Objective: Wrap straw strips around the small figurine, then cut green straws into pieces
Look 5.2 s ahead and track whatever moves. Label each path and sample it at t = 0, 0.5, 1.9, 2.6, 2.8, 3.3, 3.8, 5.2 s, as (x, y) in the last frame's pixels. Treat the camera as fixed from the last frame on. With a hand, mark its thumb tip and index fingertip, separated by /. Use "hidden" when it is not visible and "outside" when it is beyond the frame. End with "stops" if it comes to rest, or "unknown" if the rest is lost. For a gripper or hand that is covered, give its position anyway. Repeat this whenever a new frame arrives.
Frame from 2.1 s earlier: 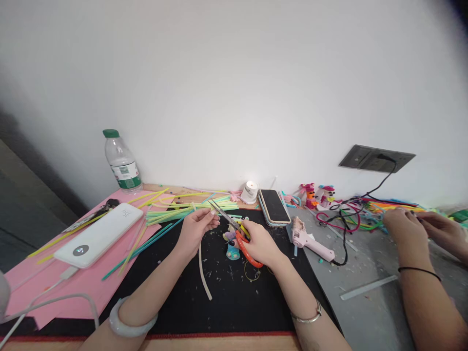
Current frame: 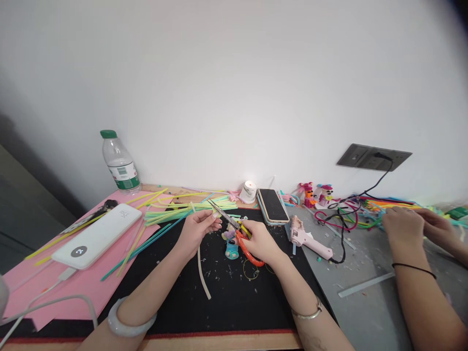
orange-handled scissors: (236, 226) (236, 226) (238, 226) (238, 227) (239, 227) (244, 216) (242, 218) (239, 222)
right hand: (235, 238)/(246, 239) (235, 241)/(243, 235) (235, 242)/(245, 234) (236, 241)/(245, 238) (236, 240)/(246, 239) (239, 229)/(251, 229) (239, 228)/(249, 229) (237, 234)/(246, 233)

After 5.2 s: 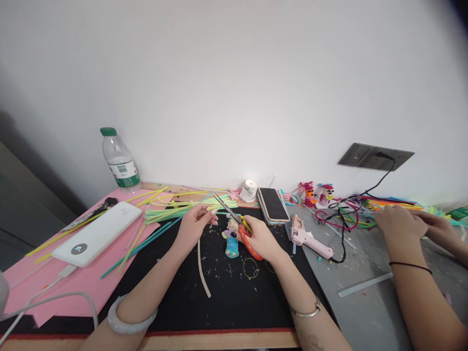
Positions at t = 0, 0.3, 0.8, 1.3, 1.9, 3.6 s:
right hand: (237, 233)/(246, 232) (235, 238)/(244, 233) stops

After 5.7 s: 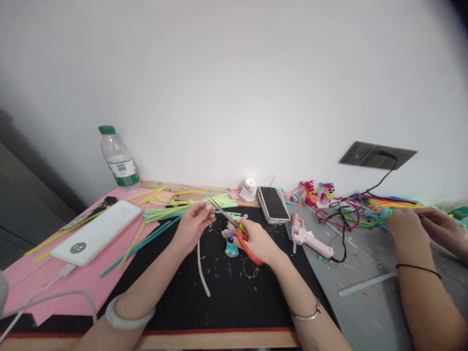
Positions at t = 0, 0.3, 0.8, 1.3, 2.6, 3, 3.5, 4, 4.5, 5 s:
orange-handled scissors: (237, 226) (237, 227) (237, 226) (236, 225) (236, 225) (237, 224) (237, 227) (237, 227) (245, 214) (244, 215)
small yellow-green straw piece: (209, 206) (211, 208) (211, 208) (210, 208) (218, 215) (216, 211) (219, 215) (220, 217) (223, 216) (233, 220)
left hand: (211, 207)/(210, 206) (214, 209)/(212, 208) (214, 209)/(212, 208) (213, 208)/(211, 207) (222, 215)/(219, 215) (218, 211)/(215, 211) (222, 215)/(219, 217) (222, 215)/(219, 217) (226, 218)/(225, 218) (232, 226)/(233, 219)
right hand: (234, 239)/(240, 234) (234, 239)/(242, 238) (233, 238)/(244, 239) (234, 239)/(242, 236) (233, 238)/(240, 234) (234, 238)/(242, 233) (233, 237)/(242, 236) (233, 236)/(245, 238) (239, 224)/(245, 230) (234, 228)/(240, 231)

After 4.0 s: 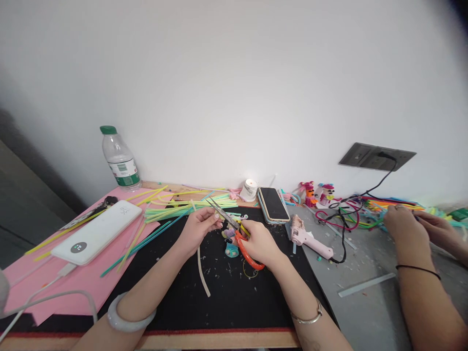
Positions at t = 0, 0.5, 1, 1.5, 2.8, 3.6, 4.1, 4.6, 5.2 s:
orange-handled scissors: (237, 227) (245, 215) (244, 216) (243, 218) (244, 215) (239, 221) (238, 223) stops
small yellow-green straw piece: (220, 217) (223, 217) (233, 221) hidden (217, 212) (213, 209) stops
left hand: (222, 215)/(219, 217) (226, 218)/(225, 218) (232, 226)/(233, 220) (208, 206)/(214, 215) (219, 211)/(218, 205) (219, 211)/(216, 206) (215, 210)/(211, 208) stops
right hand: (233, 237)/(245, 239) (239, 225)/(245, 230) (235, 229)/(240, 231) (234, 231)/(239, 233) (239, 223)/(250, 228) (235, 232)/(245, 231) unknown

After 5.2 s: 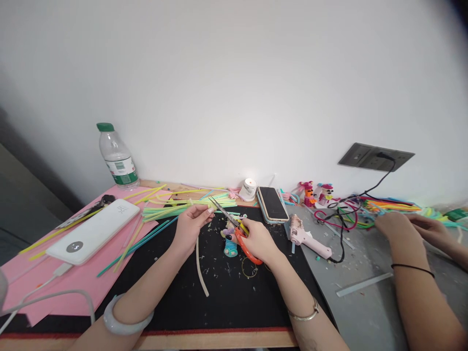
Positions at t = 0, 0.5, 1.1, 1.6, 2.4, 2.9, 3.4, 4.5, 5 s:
orange-handled scissors: (236, 224) (236, 224) (236, 223) (237, 224) (237, 225) (240, 220) hidden (244, 215) (237, 225)

